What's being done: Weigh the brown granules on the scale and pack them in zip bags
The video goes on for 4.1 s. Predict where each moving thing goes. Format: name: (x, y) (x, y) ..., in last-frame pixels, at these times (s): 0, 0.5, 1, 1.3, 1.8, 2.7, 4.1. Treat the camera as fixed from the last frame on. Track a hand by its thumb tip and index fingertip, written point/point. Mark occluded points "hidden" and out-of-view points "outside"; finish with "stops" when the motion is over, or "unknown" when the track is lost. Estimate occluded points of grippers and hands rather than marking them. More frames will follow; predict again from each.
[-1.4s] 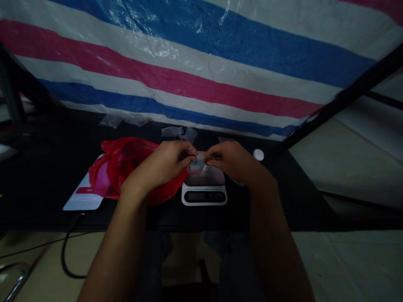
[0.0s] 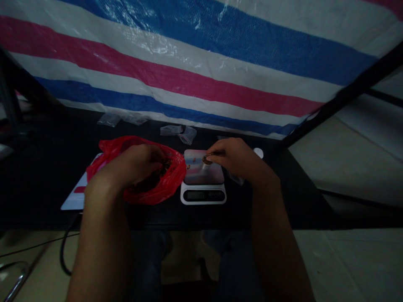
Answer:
right hand: (207, 159)/(204, 162) (209, 153)/(204, 157) (214, 154)/(209, 155) (216, 153)/(210, 153) (212, 153)/(207, 154) (206, 158)/(202, 157) (239, 181)/(234, 182)

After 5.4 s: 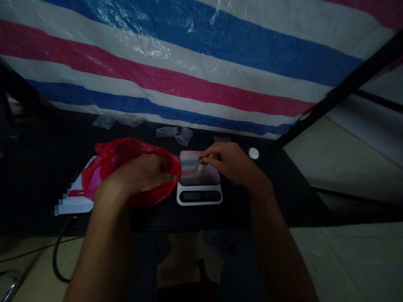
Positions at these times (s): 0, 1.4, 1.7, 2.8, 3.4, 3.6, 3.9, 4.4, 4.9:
red plastic bag of granules: (132, 171) (132, 170) (132, 178) (142, 181) (143, 178) (143, 179) (140, 171) stops
small clear zip bag: (228, 174) (228, 174) (228, 174) (228, 174) (228, 174) (228, 174) (234, 170) (239, 150) (204, 144)
left hand: (174, 175)/(167, 178) (149, 161)/(153, 150) (131, 160)/(146, 153) (147, 154)/(155, 157) (156, 157)/(162, 159) (162, 157)/(165, 162) (168, 155)/(172, 160) (205, 163)/(200, 146) (208, 155)/(205, 133)
right hand: (204, 159)/(199, 160) (173, 185)/(161, 180) (136, 212)/(157, 200) (139, 219)/(162, 193) (209, 167)/(209, 168) (229, 176)/(231, 173) (241, 169)/(240, 171) (243, 144)/(242, 148) (213, 137)/(212, 139)

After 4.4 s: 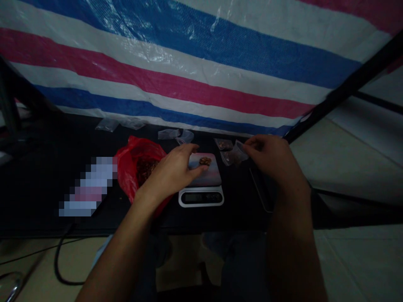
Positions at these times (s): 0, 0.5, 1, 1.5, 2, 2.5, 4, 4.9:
small clear plastic cup: (205, 164) (205, 164) (205, 165) (205, 163) (205, 159) (201, 155) hidden hidden
small clear zip bag: (239, 152) (205, 147) (191, 162) (192, 163) (192, 164) (192, 162) (196, 160) (197, 159)
left hand: (207, 165)/(201, 148) (210, 157)/(206, 136) (197, 173)/(192, 156) (200, 172)/(194, 160) (202, 172)/(195, 160) (203, 169)/(198, 159) (196, 167)/(197, 151) (198, 150)/(197, 154)
right hand: (244, 146)/(243, 149) (214, 139)/(213, 141) (209, 173)/(207, 160) (207, 167)/(204, 159) (208, 165)/(200, 159) (204, 160)/(195, 149) (202, 153)/(199, 152) (211, 156)/(211, 160)

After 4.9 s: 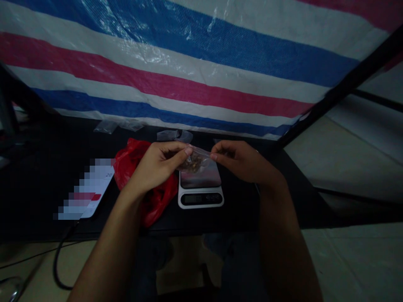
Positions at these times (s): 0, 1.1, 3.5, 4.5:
small clear zip bag: (196, 160) (193, 157) (225, 177) (225, 177)
left hand: (197, 151)/(196, 155) (194, 148)/(193, 149) (137, 147)/(127, 131) (146, 150)/(142, 144)
right hand: (210, 157)/(210, 161) (203, 155)/(204, 157) (158, 206)/(170, 205) (158, 184)/(149, 186)

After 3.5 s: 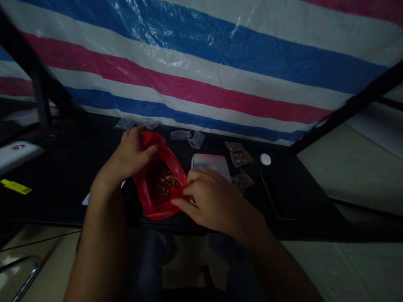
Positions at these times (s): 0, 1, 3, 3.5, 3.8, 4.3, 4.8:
left hand: (155, 144)/(146, 129) (163, 148)/(158, 142) (164, 172)/(174, 163) (159, 169)/(161, 172) unknown
right hand: (174, 202)/(184, 202) (173, 181)/(164, 182) (229, 164)/(225, 163) (177, 181)/(175, 183) (177, 176)/(177, 176) (186, 157)/(185, 147) (174, 172)/(167, 173)

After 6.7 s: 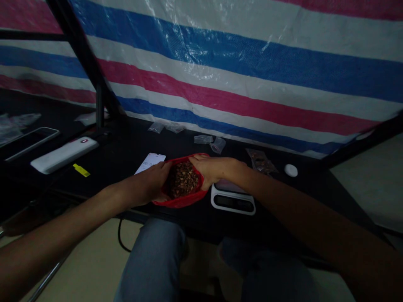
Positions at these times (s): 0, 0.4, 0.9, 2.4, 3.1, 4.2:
red plastic bag of granules: (181, 180) (184, 177) (187, 180) (188, 174) stops
left hand: (168, 196)/(177, 166) (173, 194)/(180, 166) (180, 202)/(185, 163) (179, 174)/(180, 174) (184, 167)/(188, 167) (208, 167)/(210, 171)
right hand: (202, 190)/(188, 165) (200, 175)/(189, 165) (202, 181)/(188, 165) (189, 175)/(181, 173) (196, 164)/(191, 165) (240, 165)/(234, 164)

